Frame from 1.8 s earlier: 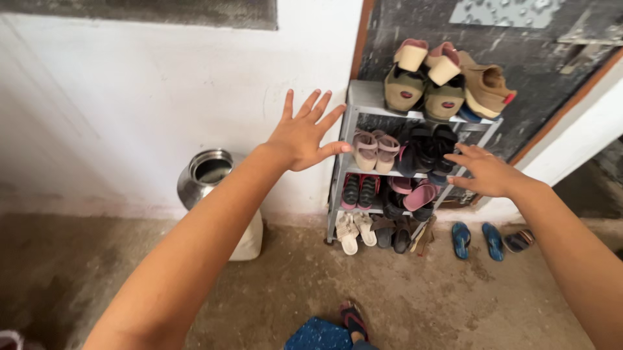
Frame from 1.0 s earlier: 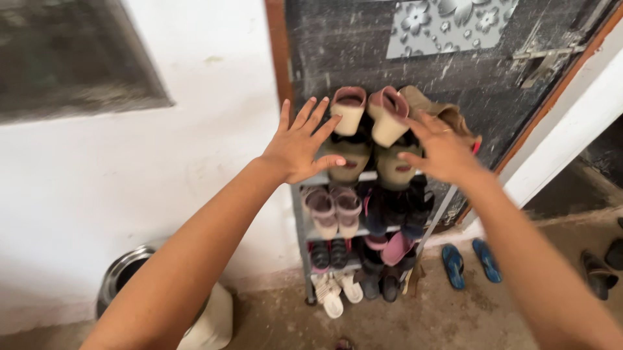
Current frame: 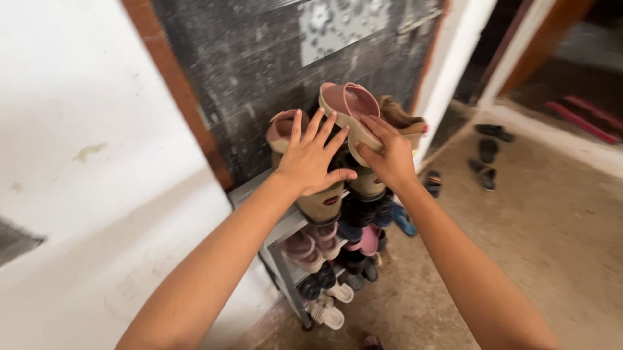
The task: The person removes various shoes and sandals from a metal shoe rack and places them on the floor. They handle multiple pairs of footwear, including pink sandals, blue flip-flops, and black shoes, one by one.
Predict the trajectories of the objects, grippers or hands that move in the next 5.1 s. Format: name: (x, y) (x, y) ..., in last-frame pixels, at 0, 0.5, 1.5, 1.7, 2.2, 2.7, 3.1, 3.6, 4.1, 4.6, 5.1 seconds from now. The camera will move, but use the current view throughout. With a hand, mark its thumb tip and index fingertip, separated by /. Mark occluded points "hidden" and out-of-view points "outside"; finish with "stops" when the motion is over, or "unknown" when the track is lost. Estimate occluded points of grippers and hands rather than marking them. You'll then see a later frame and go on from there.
pink wedge slide sandal: (351, 115) (478, 121) (477, 317) (485, 312) (458, 310) stops
pink wedge slide sandal: (284, 131) (284, 131) (284, 131) (284, 131) (284, 131) (284, 131) (284, 131) (295, 131) (415, 98) (529, 241) outside
left hand: (355, 176)/(345, 126) (471, 206)/(470, 140) (461, 282)/(457, 256) (454, 283)/(450, 259) (454, 267)/(448, 241) (464, 200)/(459, 152) (326, 164)/(307, 108) (309, 171)/(293, 118) (454, 188)/(463, 114) (520, 299)/(538, 256) (489, 300)/(490, 269)
right hand: (357, 144)/(365, 117) (477, 167)/(496, 133) (477, 326)/(483, 320) (480, 322)/(490, 317) (479, 324)/(485, 318) (475, 184)/(481, 163) (311, 144)/(311, 111) (288, 146)/(290, 129) (430, 139)/(443, 114) (530, 266)/(547, 256) outside

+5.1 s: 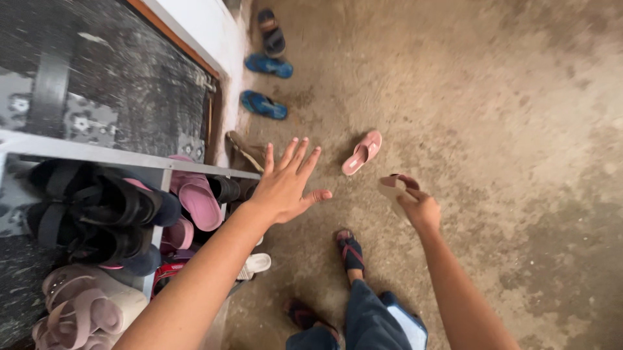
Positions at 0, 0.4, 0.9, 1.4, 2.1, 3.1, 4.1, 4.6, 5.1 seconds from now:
pink wedge slide sandal: (399, 192) (392, 160) (387, 163) stops
tan slip-on shoe: outside outside outside outside outside (338, 120) (335, 109) stops
tan slip-on shoe: (244, 152) (244, 152) (244, 152) (244, 152) (244, 152) (244, 152) (276, 106) (372, 82) (372, 82)
left hand: (330, 196)/(316, 147) (321, 187)/(303, 144) (277, 202)/(247, 155) outside unknown
right hand: (399, 197)/(409, 189) (386, 173)/(401, 163) (358, 158)/(364, 151) outside outside (340, 125)/(339, 118) (309, 158)/(312, 154) (325, 129)/(329, 108) (304, 106)/(296, 83)

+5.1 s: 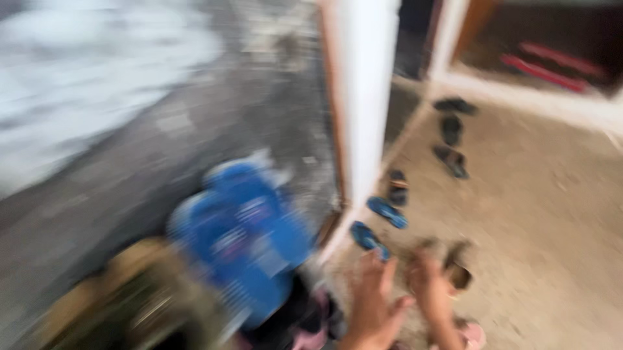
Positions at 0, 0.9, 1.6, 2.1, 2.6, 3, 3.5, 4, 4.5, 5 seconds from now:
blue flip-flop: (261, 209) (261, 209) (270, 177) (372, 237) outside outside stops
blue flip-flop: (226, 255) (226, 255) (226, 255) (226, 255) (226, 255) (226, 255) (226, 255) (247, 249) (358, 276) (456, 292)
left hand: (417, 298)/(392, 258) (134, 323)/(101, 247) (254, 244)/(236, 200) (302, 274)/(269, 220) outside/(422, 339) outside/(388, 333) (265, 296)/(235, 240) (259, 286)/(230, 240) (361, 319)/(343, 259) (398, 332)/(391, 286)
right hand: (416, 271)/(416, 252) (244, 211)/(234, 180) (294, 209)/(322, 165) (418, 231)/(415, 225) outside (454, 348)/outside (319, 220)/(335, 197) (292, 250)/(296, 233) (395, 284)/(401, 261) (466, 321)/(473, 309)

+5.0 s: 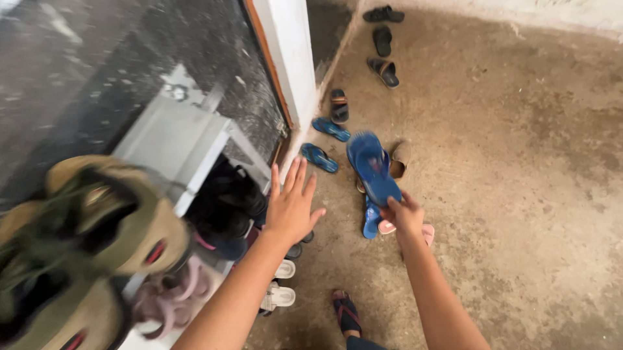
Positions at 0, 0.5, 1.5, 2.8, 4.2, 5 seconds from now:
blue flip-flop: (374, 170) (380, 199) outside outside (361, 218) hidden
olive green hiking shoe: (117, 212) (117, 212) (117, 212) (447, 175) (458, 235) (458, 235)
left hand: (323, 212)/(312, 174) (319, 244)/(311, 216) (77, 289)/outside (389, 276)/(378, 197) (354, 228)/(348, 219) (332, 233)/(334, 228)
right hand: (390, 199)/(396, 190) (393, 224)/(405, 231) (279, 113)/(279, 85) (501, 237)/(500, 196) (448, 236)/(454, 227) (391, 200)/(391, 188)

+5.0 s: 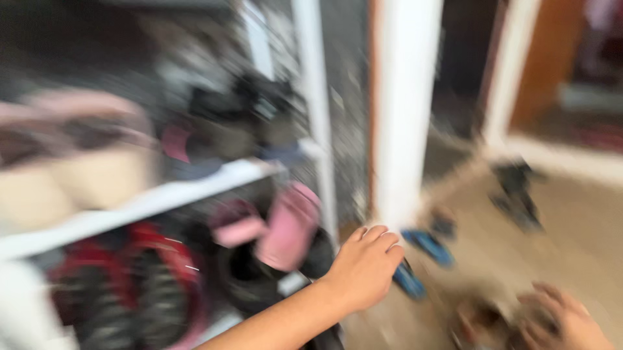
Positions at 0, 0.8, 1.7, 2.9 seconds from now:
left hand: (386, 265)/(392, 254) outside outside (563, 291)/(549, 182)
right hand: (520, 319)/(520, 290) outside outside outside

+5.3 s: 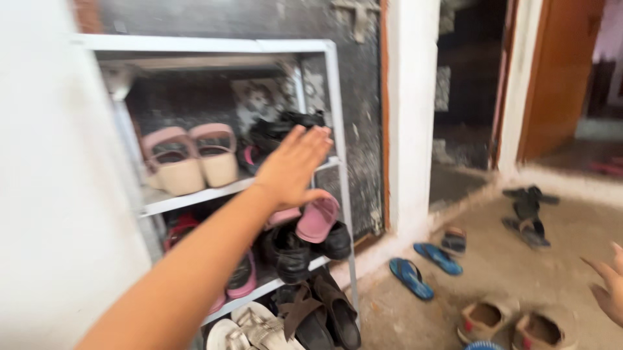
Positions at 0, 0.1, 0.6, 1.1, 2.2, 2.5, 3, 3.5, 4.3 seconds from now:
black wedge sandal: (307, 124) (307, 124) (307, 124) (307, 124) (323, 94) (374, 143) (452, 300) (403, 296) (403, 296)
left hand: (327, 197)/(325, 140) (289, 181)/(279, 120) (223, 139)/(184, 93) (261, 177)/(230, 135) (314, 192)/(296, 149) (342, 219)/(333, 177) (362, 271)/(360, 235) (348, 271)/(346, 237) (321, 211)/(306, 162)
right hand: (575, 268)/(570, 235) (553, 238)/(543, 208) (367, 121)/(345, 93) (327, 128)/(322, 95) (346, 108)/(365, 81) (396, 151)/(419, 121) (456, 306)/(484, 296) (457, 312)/(459, 288) (410, 271)/(410, 248)

